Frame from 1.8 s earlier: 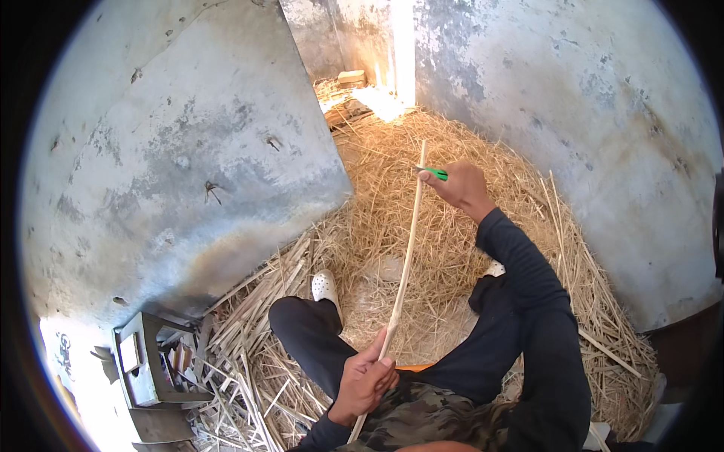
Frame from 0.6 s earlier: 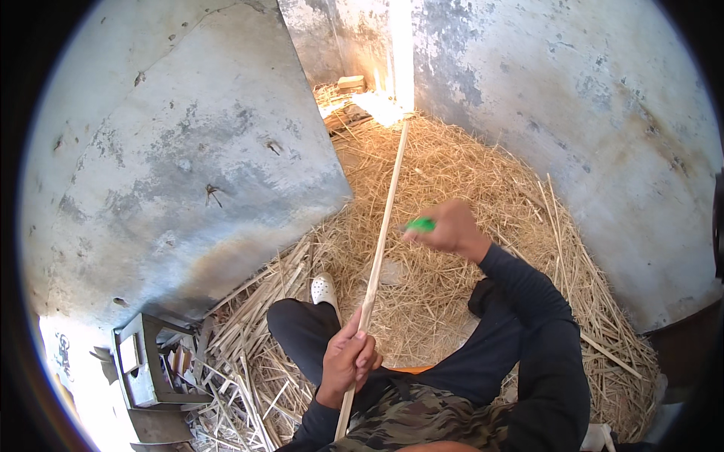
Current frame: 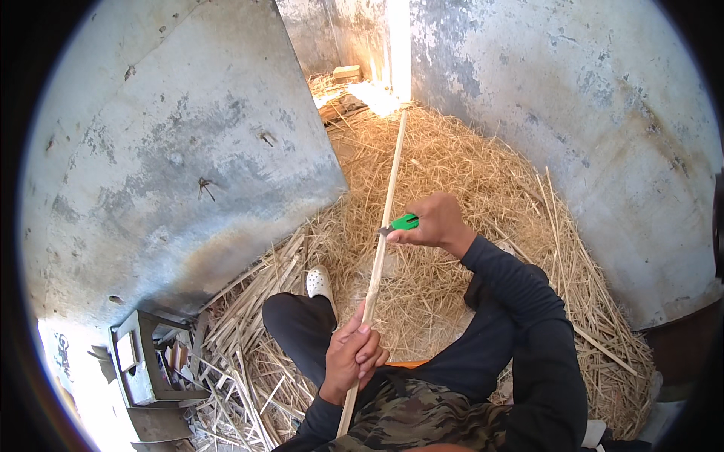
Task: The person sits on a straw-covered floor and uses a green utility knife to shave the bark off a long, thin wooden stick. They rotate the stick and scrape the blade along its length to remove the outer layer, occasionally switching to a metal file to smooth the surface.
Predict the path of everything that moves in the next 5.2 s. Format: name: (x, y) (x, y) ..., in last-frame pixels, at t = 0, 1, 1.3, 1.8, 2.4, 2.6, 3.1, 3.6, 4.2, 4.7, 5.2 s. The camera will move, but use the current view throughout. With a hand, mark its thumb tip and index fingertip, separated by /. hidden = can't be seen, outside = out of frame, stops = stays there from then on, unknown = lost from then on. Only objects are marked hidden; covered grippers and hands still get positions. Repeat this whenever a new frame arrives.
long thin wooden stick: (373, 290) (375, 292) (382, 293) (370, 283) (371, 283) (384, 302) (378, 320) (375, 288) (371, 294) (385, 320) (365, 320)
green utility knife: (407, 223) (410, 248) (421, 216) (394, 261) (402, 235) (430, 179) (490, 143) (415, 216) (400, 245) (443, 165) (402, 247)
left hand: (364, 326)/(368, 296) (364, 321)/(379, 304) (374, 321)/(381, 303) (363, 312)/(383, 299) (363, 312)/(380, 297) (371, 326)/(390, 314) (369, 349)/(384, 336) (370, 319)/(381, 302) (368, 325)/(377, 306) (381, 354)/(384, 330) (368, 349)/(366, 324)
right hand: (388, 244)/(420, 227) (395, 265)/(424, 250) (399, 238)/(430, 229) (383, 270)/(409, 250) (385, 255)/(419, 234) (406, 204)/(435, 203) (467, 139)/(488, 163) (396, 238)/(422, 228) (387, 259)/(417, 246) (426, 170)/(451, 180) (390, 264)/(420, 248)

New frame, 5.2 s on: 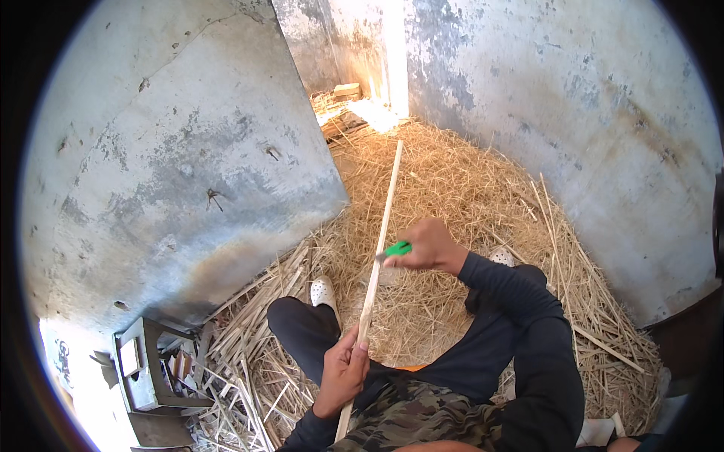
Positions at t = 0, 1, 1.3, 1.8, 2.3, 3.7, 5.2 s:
long thin wooden stick: (365, 315) (379, 326) (366, 317) (369, 311) (389, 340) (247, 124) (370, 202)
green utility knife: (399, 249) (437, 172) (442, 183) (399, 249) hidden (437, 189) (390, 239)
left hand: (368, 343)/(366, 320) (380, 356)/(379, 331) (368, 347)/(366, 325) (372, 344)/(366, 320) (378, 366)/(377, 342) (290, 116)/(291, 114) (366, 265)/(373, 282)
right hand: (388, 263)/(416, 249) (422, 173)/(450, 184) (423, 187)/(450, 199) (384, 258)/(416, 245) (458, 143)/(476, 169) (423, 191)/(440, 203) (376, 252)/(408, 241)

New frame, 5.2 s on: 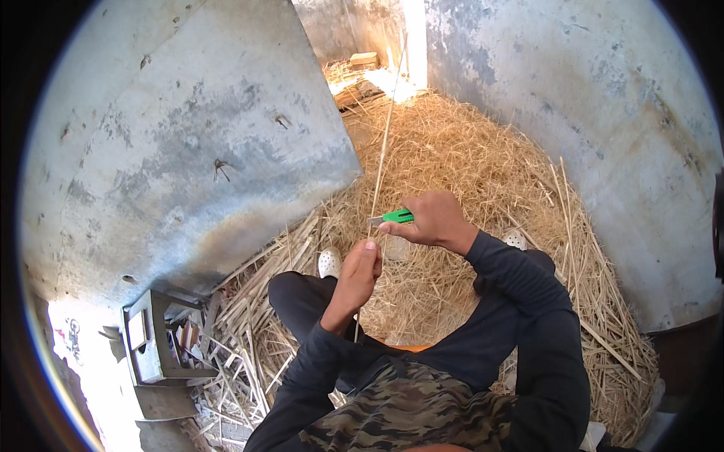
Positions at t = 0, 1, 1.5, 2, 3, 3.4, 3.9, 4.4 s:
long thin wooden stick: (380, 175) (407, 188) (418, 199) (382, 176) (401, 206) (396, 198) (394, 154) (403, 173)
green utility knife: (399, 216) (423, 182) (435, 187) (410, 206) (420, 192) (491, 159) (406, 226) (421, 184)
left hand: (372, 241)/(379, 260) (401, 265)/(402, 270) (400, 269)/(400, 275) (383, 274)/(382, 275) (408, 306)/(401, 304) (380, 295)/(386, 298) (381, 255)/(397, 253) (398, 273)/(403, 268)
right hand: (384, 229)/(419, 218) (412, 197)/(440, 180) (427, 199)/(448, 178) (397, 182)/(420, 214) (426, 180)/(446, 177) (480, 148)/(497, 170) (393, 243)/(425, 222) (403, 207)/(435, 193)

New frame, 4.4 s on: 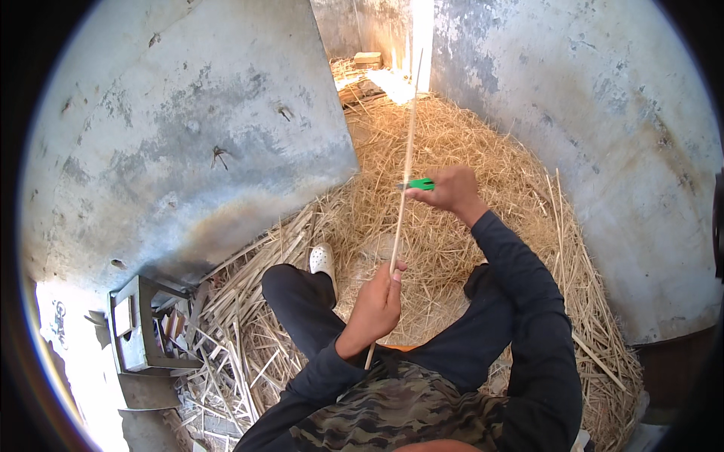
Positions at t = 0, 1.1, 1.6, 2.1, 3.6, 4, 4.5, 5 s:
long thin wooden stick: (407, 172) (397, 149) (406, 166) (426, 180) (406, 160) (400, 155) (386, 145) (395, 146)
green utility knife: (422, 184) (414, 186) (426, 171) (439, 178) (421, 170) (407, 170) (411, 192) (437, 183)
left hand: (397, 270)/(401, 266) (382, 236)/(385, 260) (395, 245)/(395, 270) (402, 247)/(400, 269) (401, 250)/(401, 276) (397, 252)/(395, 280) (378, 240)/(381, 266) (393, 243)/(395, 270)
right hand: (404, 206)/(435, 194) (394, 208)/(429, 194) (411, 185)/(440, 172) (430, 196)/(450, 174) (411, 180)/(429, 178) (414, 168)/(423, 199) (398, 203)/(418, 195) (410, 180)/(412, 175)

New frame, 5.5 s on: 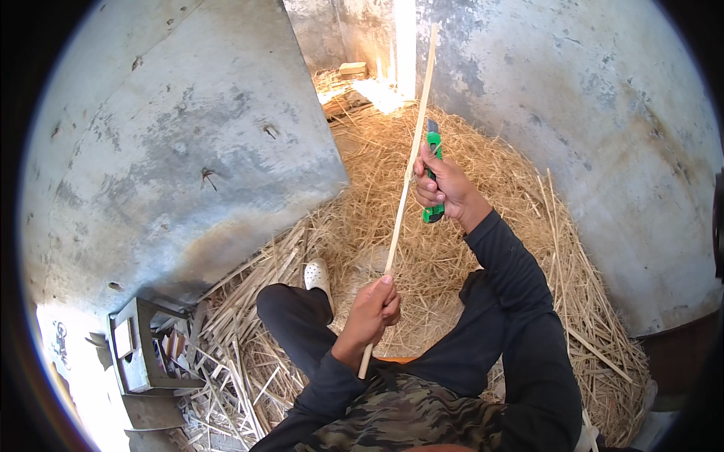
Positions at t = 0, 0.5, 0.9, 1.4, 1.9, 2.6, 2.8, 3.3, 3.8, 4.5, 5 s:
long thin wooden stick: (408, 175) (421, 180) (400, 180) (397, 163) (412, 180) (403, 196) (404, 193) (336, 158) (392, 147) (408, 161) (417, 160)
green utility knife: (433, 173) (451, 180) (442, 193) (419, 195) (436, 189) (429, 198) (431, 198) (448, 179) (408, 228) (434, 176) (455, 169)
left hand: (385, 275)/(385, 300) (370, 296)/(369, 326) (390, 291)/(390, 316) (393, 277)/(395, 302) (375, 276)/(372, 302) (360, 290)/(357, 318) (371, 290)/(370, 318) (350, 262)/(357, 290) (383, 255)/(386, 283) (402, 250)/(404, 275) (408, 256)/(407, 281)
right hand: (424, 147)/(420, 173) (438, 150)/(444, 177) (427, 171)/(412, 183) (416, 195)/(412, 177) (418, 180)/(419, 200) (399, 206)/(411, 210) (403, 202)/(411, 209) (439, 182)/(444, 181) (391, 249)/(425, 225) (418, 169)/(441, 191) (437, 162)/(425, 163)

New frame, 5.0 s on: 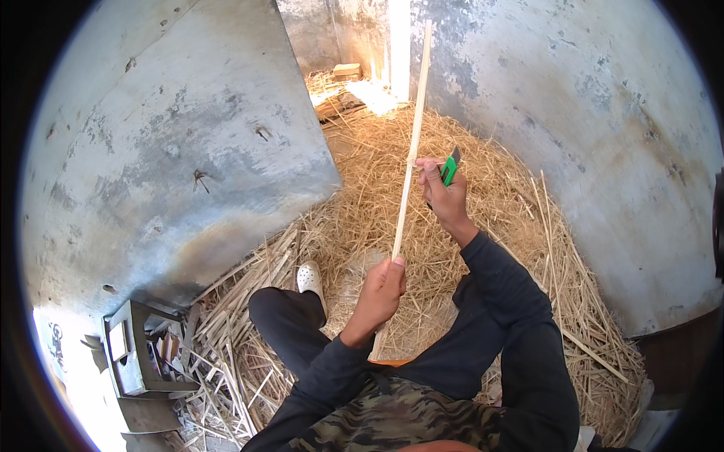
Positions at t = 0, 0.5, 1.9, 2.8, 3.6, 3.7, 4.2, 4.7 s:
long thin wooden stick: (411, 162) (386, 161) (400, 187) (355, 180) (412, 183) (412, 188) (387, 165) (401, 169)
green utility knife: (449, 171) (450, 166) (417, 191) (495, 169) (426, 181) (426, 186) (411, 189) (428, 172)
left hand: (400, 259)/(400, 283) (379, 259)/(382, 282) (390, 274)/(393, 293) (354, 282)/(361, 297) (400, 269)/(402, 288) (395, 273)/(398, 292) (382, 270)/(385, 285) (391, 272)/(392, 288)
right hand: (431, 164)/(419, 165) (435, 167)/(449, 176) (402, 201)/(432, 197) (478, 152)/(487, 167) (412, 196)/(439, 182) (413, 200)/(440, 183) (406, 172)/(406, 201) (409, 175)/(411, 172)

